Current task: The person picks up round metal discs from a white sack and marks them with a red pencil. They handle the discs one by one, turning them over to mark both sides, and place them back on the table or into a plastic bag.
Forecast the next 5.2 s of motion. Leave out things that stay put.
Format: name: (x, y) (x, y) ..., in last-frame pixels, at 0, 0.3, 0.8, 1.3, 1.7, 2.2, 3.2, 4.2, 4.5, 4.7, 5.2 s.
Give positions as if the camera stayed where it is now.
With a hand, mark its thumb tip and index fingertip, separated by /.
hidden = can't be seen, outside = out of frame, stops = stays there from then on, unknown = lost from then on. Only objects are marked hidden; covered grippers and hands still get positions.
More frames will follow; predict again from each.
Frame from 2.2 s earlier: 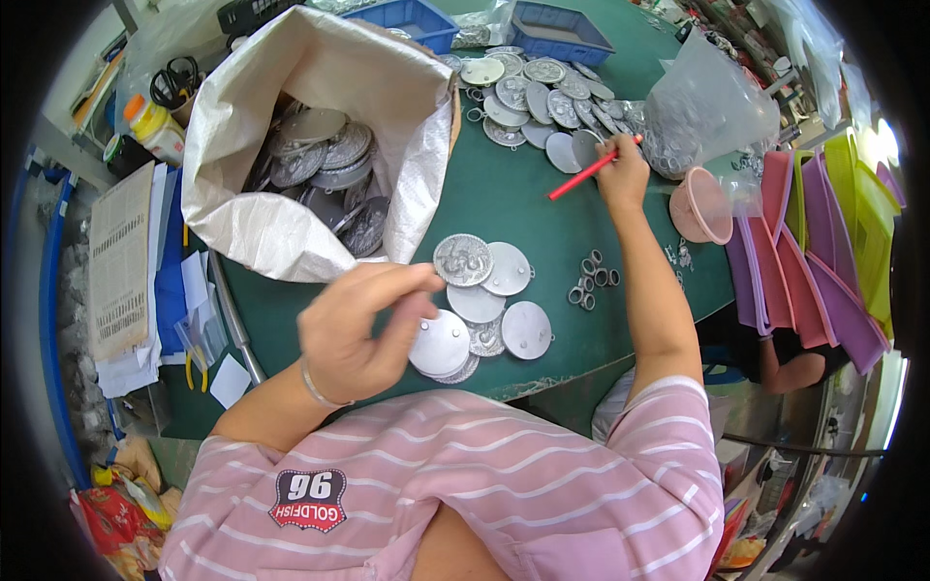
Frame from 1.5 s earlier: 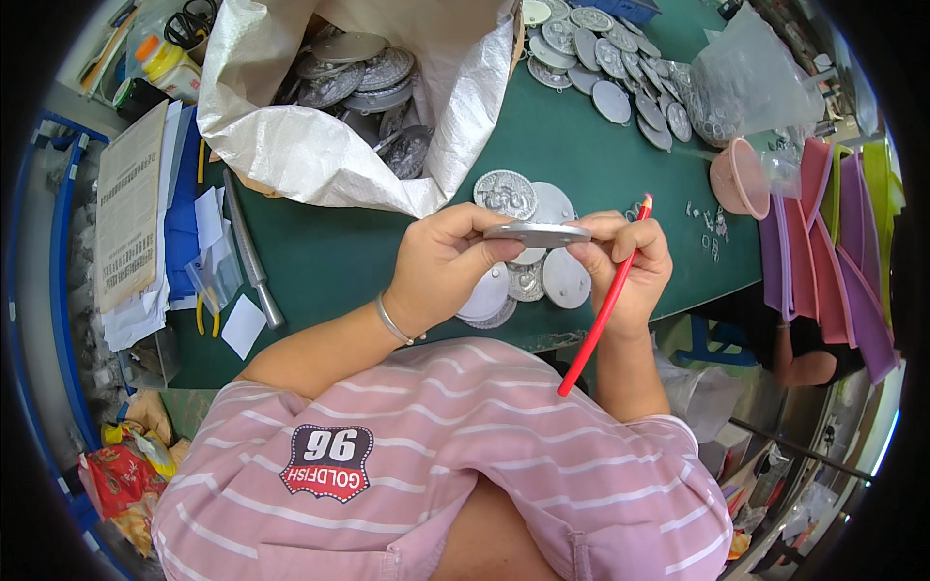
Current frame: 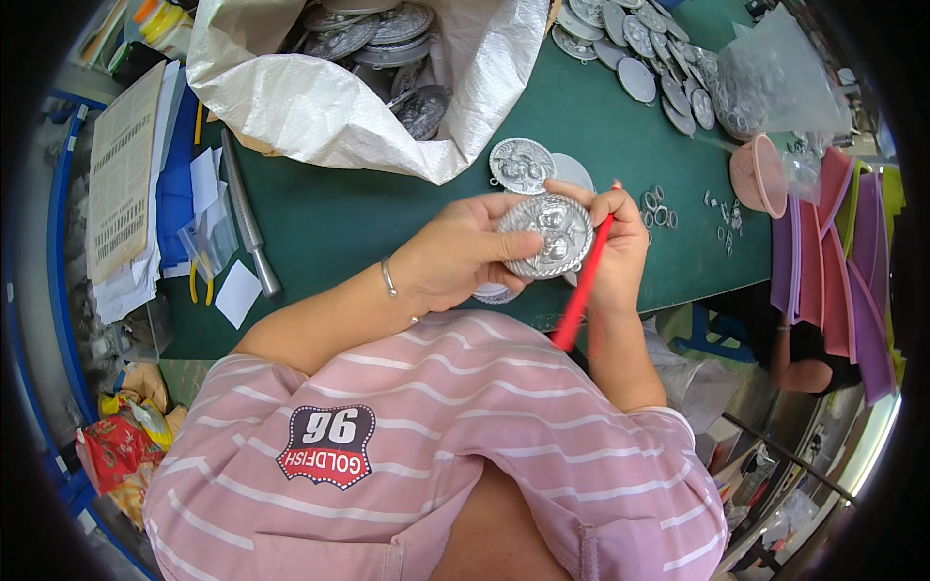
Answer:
red pencil: (586, 276) (609, 275) (600, 281) (605, 275) (602, 275) (602, 279) (590, 291) (591, 289) (594, 285) (597, 286) (630, 268)
embossed round metal disc: (545, 235) (513, 208) (514, 217) (513, 261) (516, 245) (519, 233) (521, 230) (528, 225) (525, 235) (524, 236) (544, 217)
left hand: (538, 229)/(550, 218) (529, 218)/(525, 188) (532, 230)/(531, 199) (526, 266)/(521, 244) (528, 246)/(524, 226) (529, 230)/(525, 210) (521, 246)/(523, 223) (518, 241)/(535, 230) (527, 245)/(526, 217) (529, 243)/(527, 217) (459, 154)/(533, 197)
right hand: (574, 210)/(596, 221) (581, 209)/(602, 217) (572, 215)/(602, 223) (558, 240)/(591, 228) (559, 226)/(592, 226) (557, 232)/(594, 230) (554, 244)/(597, 255) (559, 248)/(606, 252) (561, 234)/(603, 237) (561, 231)/(601, 235) (588, 209)/(614, 214)

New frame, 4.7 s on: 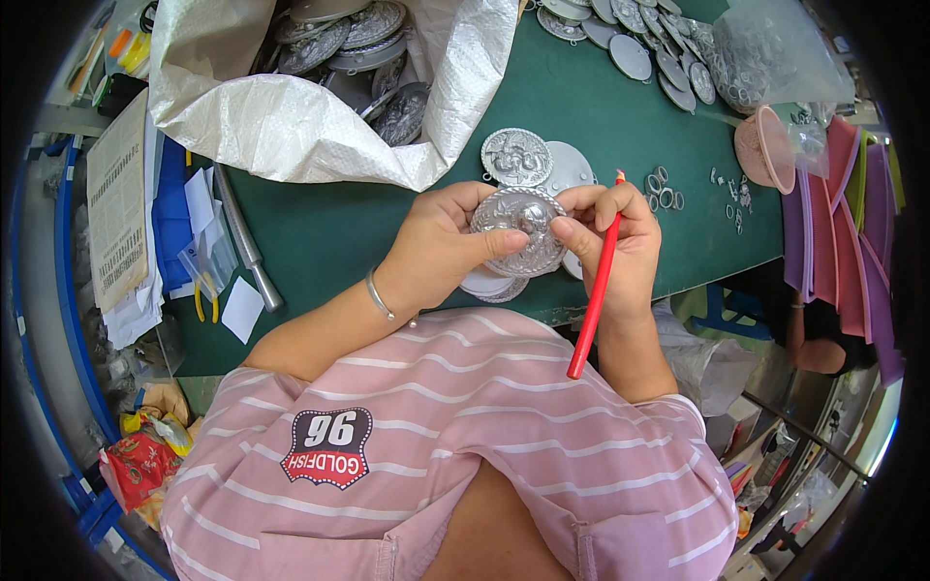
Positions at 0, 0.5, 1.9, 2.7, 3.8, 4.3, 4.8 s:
red pencil: (599, 280) (633, 258) (590, 271) (581, 289) (618, 378) (591, 347) (626, 295)
embossed round metal disc: (519, 232) (539, 211) (519, 217) (526, 229) (588, 321) (557, 285) (537, 247)
left hand: (524, 240)/(521, 212) (443, 153)/(526, 190) (500, 231)/(510, 211) (508, 238)/(514, 221) (537, 342)/(534, 336) (506, 259)/(527, 240) (483, 234)/(504, 210)
right hand: (558, 225)/(600, 226) (585, 199)/(613, 201) (554, 227)/(599, 229) (547, 247)/(597, 248) (597, 328)/(631, 331) (591, 290)/(617, 316) (599, 247)/(611, 247)

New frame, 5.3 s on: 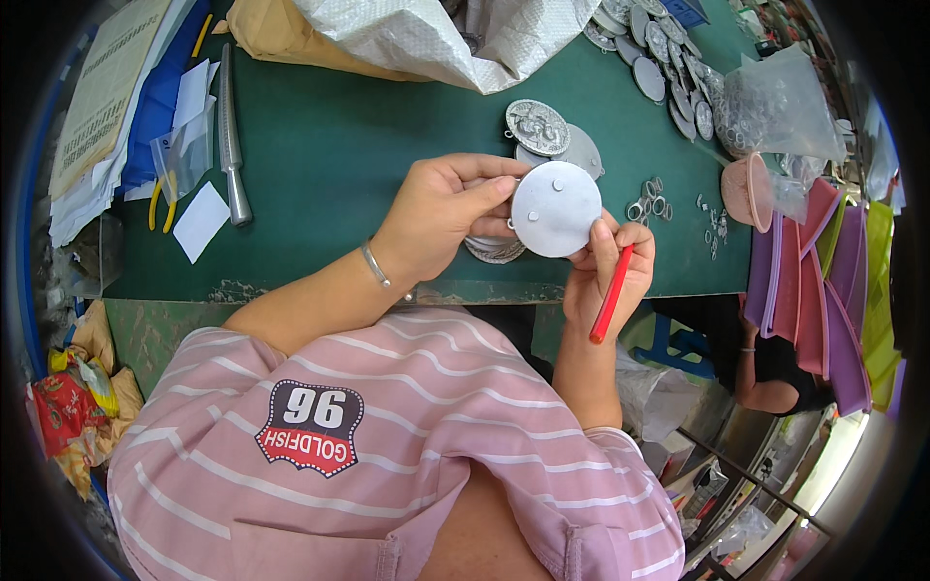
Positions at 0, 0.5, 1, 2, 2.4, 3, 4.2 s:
red pencil: (613, 288) (625, 286) (549, 317) (558, 289) (555, 282) (554, 288) (466, 296)
embossed round metal disc: (557, 209) (567, 201) (520, 213) (513, 200) (511, 197) (507, 202) (424, 222)
left hand: (510, 175)/(530, 172) (514, 185)/(528, 195) (476, 139)/(552, 179) (470, 139)/(539, 153) (452, 127)/(537, 146) (464, 140)/(529, 152) (451, 146)/(460, 191)
right hand: (605, 225)/(620, 234) (612, 225)/(625, 238) (541, 255)/(575, 275) (560, 225)/(580, 238) (557, 216)/(574, 230) (551, 225)/(572, 237) (413, 282)/(472, 251)

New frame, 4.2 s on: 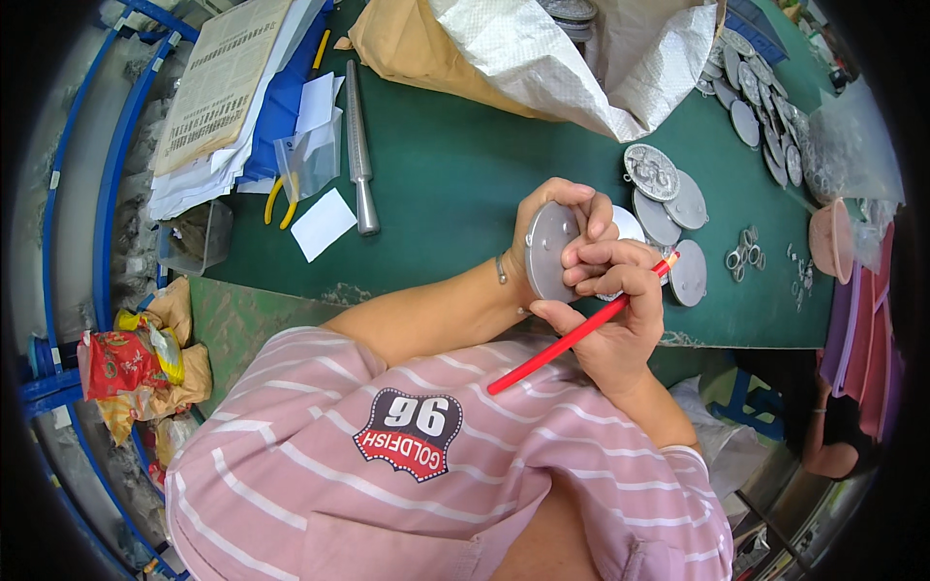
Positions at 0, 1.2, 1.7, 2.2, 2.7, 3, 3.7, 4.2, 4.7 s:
red pencil: (583, 327) (669, 300) (649, 314) (627, 318) (694, 339) (698, 348) (709, 344) (702, 340) (674, 331)
embossed round metal disc: (552, 254) (627, 222) (624, 216) (631, 223) (664, 232) (663, 247) (659, 249) (657, 247) (647, 242)
left hand: (579, 185)/(587, 228) (547, 146)/(647, 173) (538, 142)/(643, 165) (556, 173)/(646, 171) (639, 257)/(626, 189) (636, 248)/(637, 234) (636, 253)/(634, 243) (633, 256)/(634, 243) (628, 248)/(626, 230)
right hand: (535, 308)/(594, 285) (679, 237)/(696, 256) (612, 277)/(671, 281) (606, 264)/(650, 270) (690, 264)/(713, 278) (693, 272)/(717, 284) (694, 270)/(713, 278) (690, 267)/(709, 277) (676, 260)/(692, 272)

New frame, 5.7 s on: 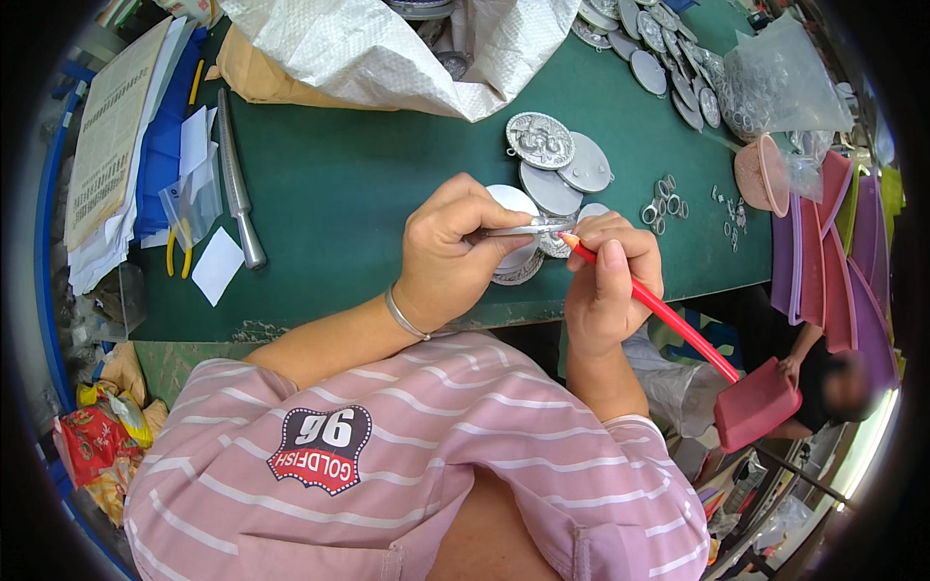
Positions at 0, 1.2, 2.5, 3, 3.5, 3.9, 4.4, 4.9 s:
red pencil: (650, 302) (650, 299) (634, 282) (616, 301) (603, 293) (633, 309) (644, 338) (664, 306)
embossed round metal disc: (529, 228) (526, 225) (519, 228) (519, 196) (549, 208) (590, 213) (612, 228) (589, 208)
left hand: (521, 238)/(525, 219) (521, 236)/(524, 217) (525, 226)/(519, 208) (487, 178)/(496, 174) (512, 178)/(529, 162) (550, 183)/(561, 153) (578, 204)/(577, 207) (572, 191)/(574, 198)
right hand: (608, 246)/(594, 242) (591, 238)/(579, 238) (589, 218)/(583, 219) (547, 263)/(625, 228) (564, 251)/(631, 226) (600, 258)/(671, 244) (636, 247)/(665, 253) (634, 210)/(650, 224)

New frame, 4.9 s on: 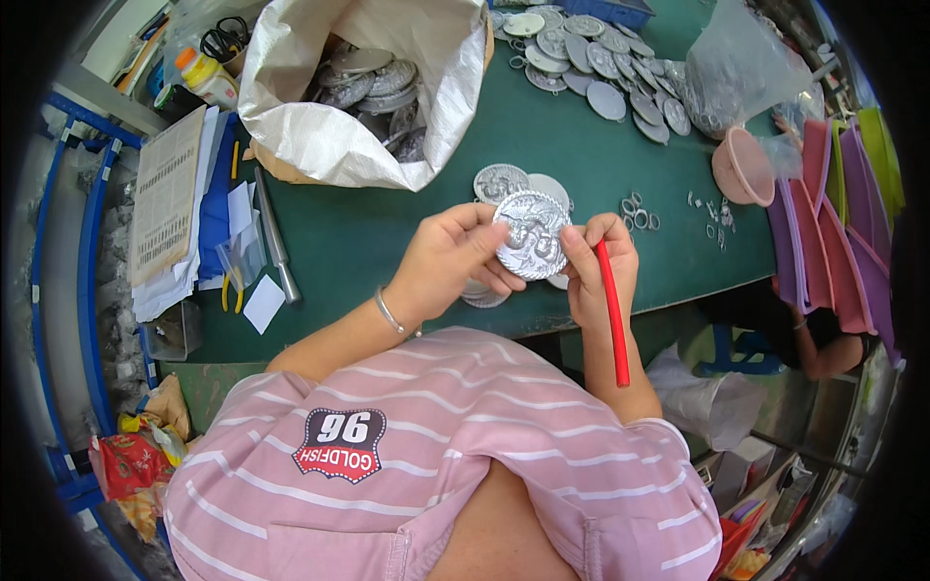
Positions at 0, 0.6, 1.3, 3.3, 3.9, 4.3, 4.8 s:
red pencil: (613, 308) (647, 210) (637, 125) (585, 280) (652, 281) (644, 258) (636, 243)
embossed round metal disc: (532, 235) (330, 46) (353, 55) stops
embossed round metal disc: (606, 100) (606, 100) (625, 98) (524, 212) (520, 209) stops
left hand: (504, 224)/(517, 229) (322, 46)/(324, 38) (474, 183)/(485, 145) (514, 242)/(525, 202) (504, 234)/(526, 205) (496, 229)/(521, 201) (492, 231)/(518, 207)
right hand: (570, 230)/(590, 239) (625, 147)/(625, 160) (641, 94)/(656, 102) (567, 212)/(598, 214) (623, 204)/(610, 188) (583, 210)/(588, 228) (551, 214)/(564, 231)

